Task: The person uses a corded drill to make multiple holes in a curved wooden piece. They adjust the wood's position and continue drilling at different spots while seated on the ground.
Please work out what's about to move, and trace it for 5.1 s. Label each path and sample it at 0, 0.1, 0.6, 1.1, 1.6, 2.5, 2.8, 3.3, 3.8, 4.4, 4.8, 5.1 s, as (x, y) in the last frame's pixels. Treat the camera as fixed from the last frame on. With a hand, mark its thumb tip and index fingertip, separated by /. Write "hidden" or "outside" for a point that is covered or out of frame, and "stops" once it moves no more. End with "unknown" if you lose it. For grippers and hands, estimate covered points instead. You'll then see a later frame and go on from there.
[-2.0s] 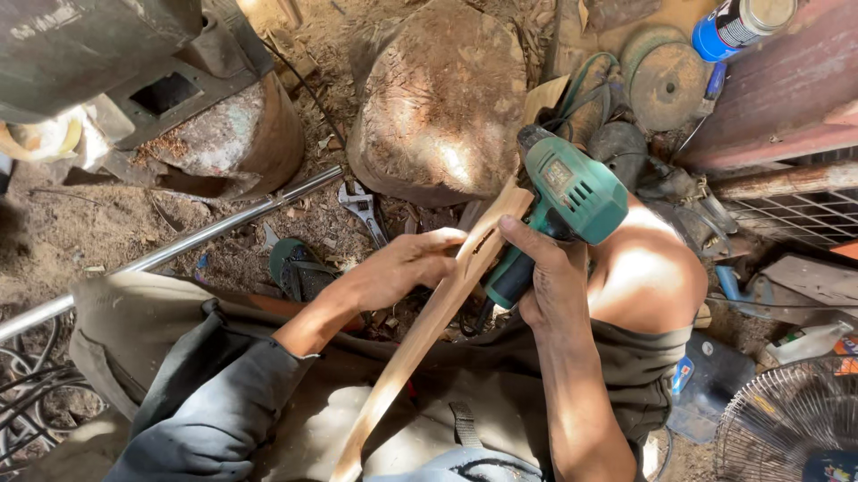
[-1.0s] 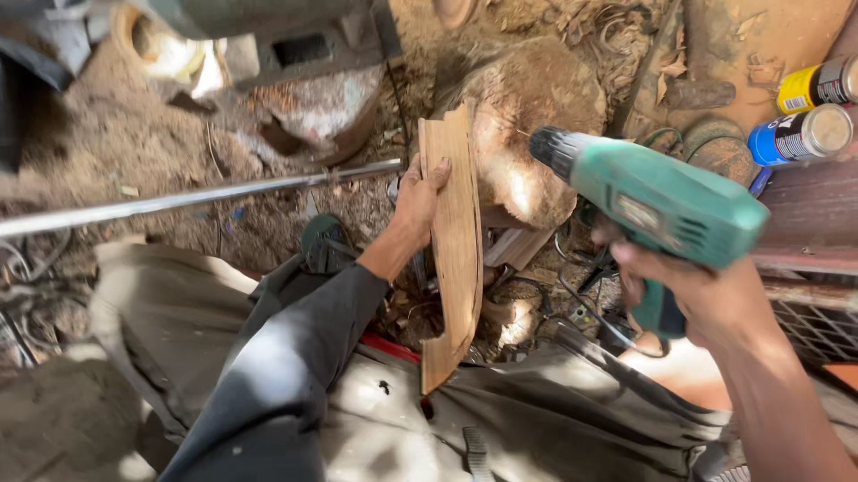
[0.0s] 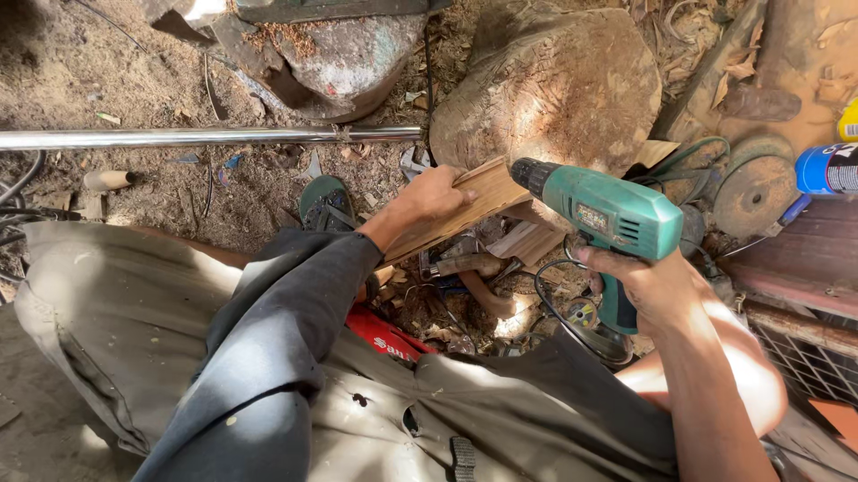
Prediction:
green corded drill: (606, 214) (604, 214) (606, 209) (600, 176) (597, 176) (591, 164) (592, 166) (585, 164) (580, 164) (574, 165) (580, 166) (636, 201)
right hand: (581, 257)/(589, 227) (580, 256)/(587, 225) (580, 253)/(587, 224) (584, 227)/(583, 195) (579, 229)/(580, 199) (576, 216)/(579, 198) (575, 218)/(580, 199) (570, 217)/(576, 197) (563, 214)/(567, 184) (557, 214)/(560, 178) (567, 219)/(567, 183) (608, 253)/(613, 210)

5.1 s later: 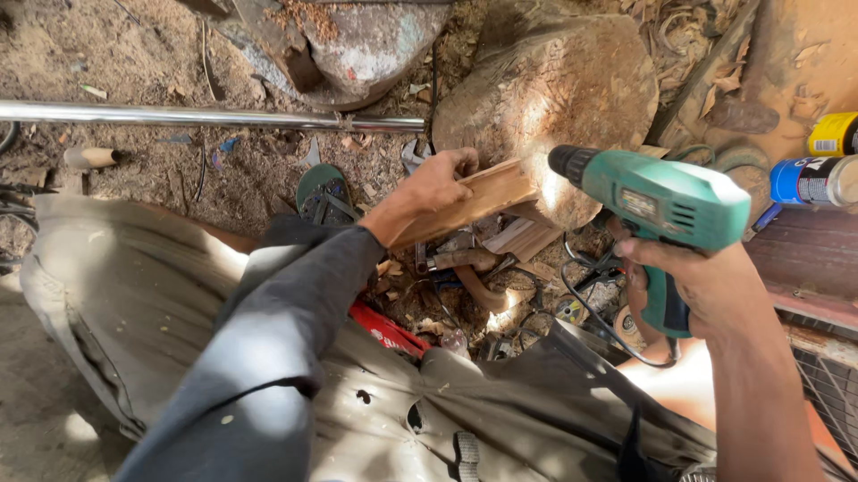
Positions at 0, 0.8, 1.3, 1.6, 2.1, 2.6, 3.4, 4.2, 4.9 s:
green corded drill: (654, 201) (623, 207) (608, 185) (606, 187) (631, 193) (619, 190) (607, 161) (606, 160) (583, 153)
curved wooden piece: (453, 212) (463, 222) (462, 222) (464, 220) (468, 220) stops
left hand: (471, 190)/(477, 176) (494, 179)/(489, 172) (494, 179)/(493, 162) (496, 180)/(494, 162) (497, 182)/(494, 164) (495, 181)/(494, 163) (498, 177)/(494, 159) (496, 179)/(493, 162) (486, 182)/(494, 164)
right hand: (625, 250)/(629, 208) (602, 256)/(604, 224) (593, 235)/(591, 204) (595, 238)/(593, 201) (608, 242)/(610, 216) (597, 238)/(604, 211) (592, 212)/(593, 190) (589, 215)/(592, 196) (568, 205)/(569, 176)

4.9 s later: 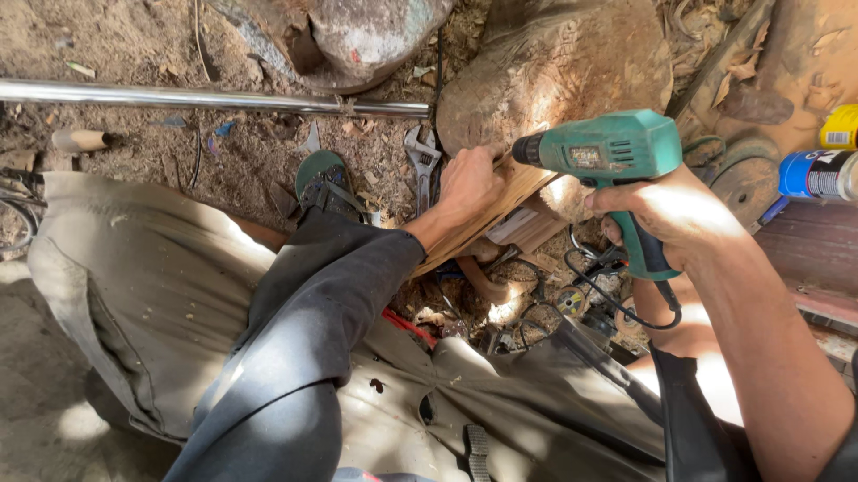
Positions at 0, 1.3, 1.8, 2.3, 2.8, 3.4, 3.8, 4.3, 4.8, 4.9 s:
green corded drill: (603, 151) (676, 188) (646, 187) (700, 211) (629, 189) (624, 184) (620, 177) (611, 170) stops
curved wooden piece: (479, 218) (482, 195) (494, 186) (510, 184) (500, 195) stops
left hand: (494, 176)/(503, 157) (494, 189)/(487, 181) (502, 184)/(496, 174) (506, 182)/(497, 179) stops
right hand: (586, 205)/(586, 175) (646, 238)/(648, 200) (627, 243)/(625, 205) (668, 258)/(676, 226) (608, 239)/(609, 211) (601, 235)/(604, 204) (598, 227)/(604, 202) (596, 220)/(596, 194) stops

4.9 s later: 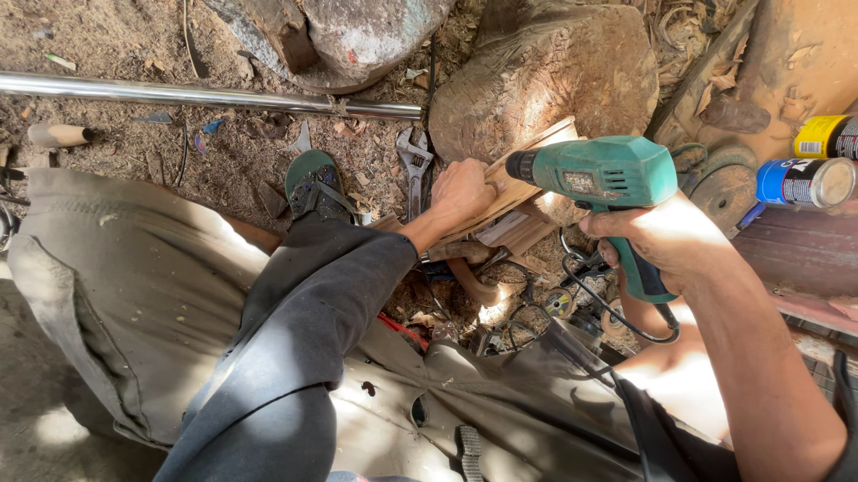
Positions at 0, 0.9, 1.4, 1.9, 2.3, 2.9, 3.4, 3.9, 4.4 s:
green corded drill: (599, 174) (583, 173) (767, 190) (750, 230) (717, 233) (634, 213) (628, 201) stops
curved wooden piece: (493, 198) (493, 200) (509, 198) (533, 184) (531, 164) stops
left hand: (503, 187)/(488, 187) (493, 190)/(493, 187) (510, 193)/(492, 178) (508, 223)/(497, 194) (514, 190)/(496, 170) (498, 195)/(490, 184) (501, 194)/(497, 180) stops
right hand: (584, 225)/(587, 205) (571, 222)/(571, 188) (713, 246)/(731, 200) (711, 272)/(703, 238) (680, 277)/(670, 246) (611, 262)/(613, 232) (604, 249)/(604, 218) (600, 244)/(602, 215) (599, 244)/(603, 219)

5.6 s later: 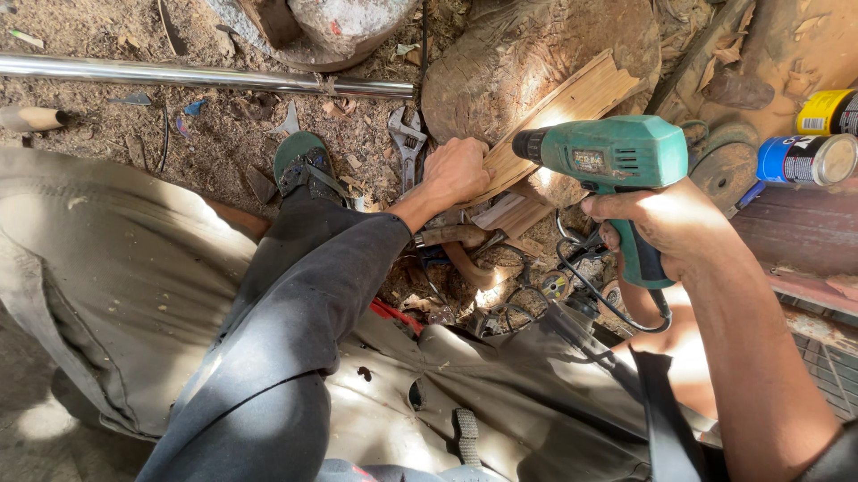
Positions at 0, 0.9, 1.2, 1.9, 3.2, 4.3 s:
green corded drill: (609, 155) (596, 156) (659, 167) (614, 182) (612, 168) (611, 172)
curved wooden piece: (526, 145) (525, 143) (529, 134) (548, 125) (558, 121) (554, 118)
left hand: (492, 175)/(485, 164) (480, 176)/(487, 164) (497, 165)/(485, 157) (474, 160)/(467, 163) (479, 154)/(472, 156) (478, 153)/(469, 153)
right hand: (585, 211)/(588, 186) (575, 206)/(580, 177) (631, 221)/(634, 173) (592, 234)/(592, 193) (588, 217)/(587, 177) (588, 222)/(589, 196)

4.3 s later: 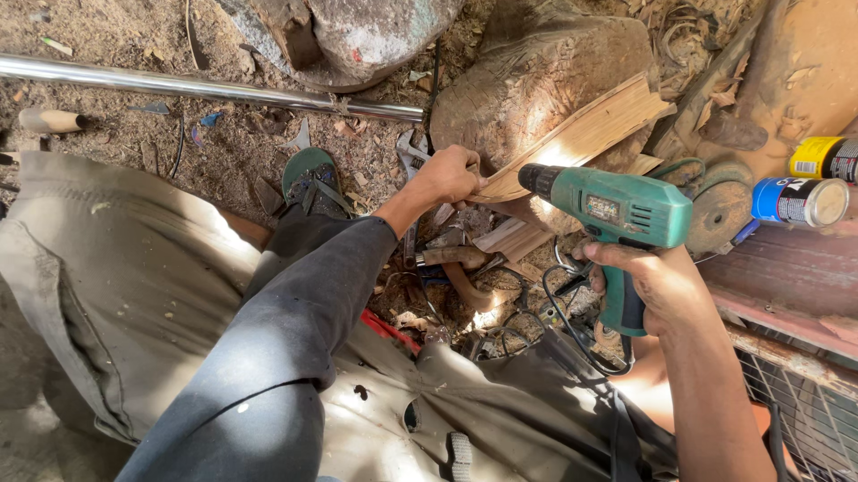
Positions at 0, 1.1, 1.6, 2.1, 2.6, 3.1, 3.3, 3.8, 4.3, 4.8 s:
green corded drill: (615, 206) (604, 189) (603, 189) (655, 199) (752, 243) (771, 254) (770, 236) (686, 190) (669, 191) (664, 189)
curved wooden piece: (560, 150) (563, 150) (563, 150) (568, 147) (536, 150) (542, 141) (494, 185) (450, 220) stops
left hand: (486, 180)/(477, 178) (488, 183)/(480, 175) (488, 183)/(478, 182) (486, 180)/(478, 173) (445, 156)/(416, 124) (550, 139)/(552, 116) (500, 173)/(490, 165) (448, 223)/(426, 192) stops
right hand: (592, 253)/(594, 228) (582, 241)/(586, 214) (580, 243)/(584, 221) (619, 255)/(627, 214) (703, 272)/(719, 242) (724, 279)/(731, 249) (721, 269)/(728, 233) (656, 235)/(653, 208) (645, 235)/(643, 207) (640, 233)/(640, 205)

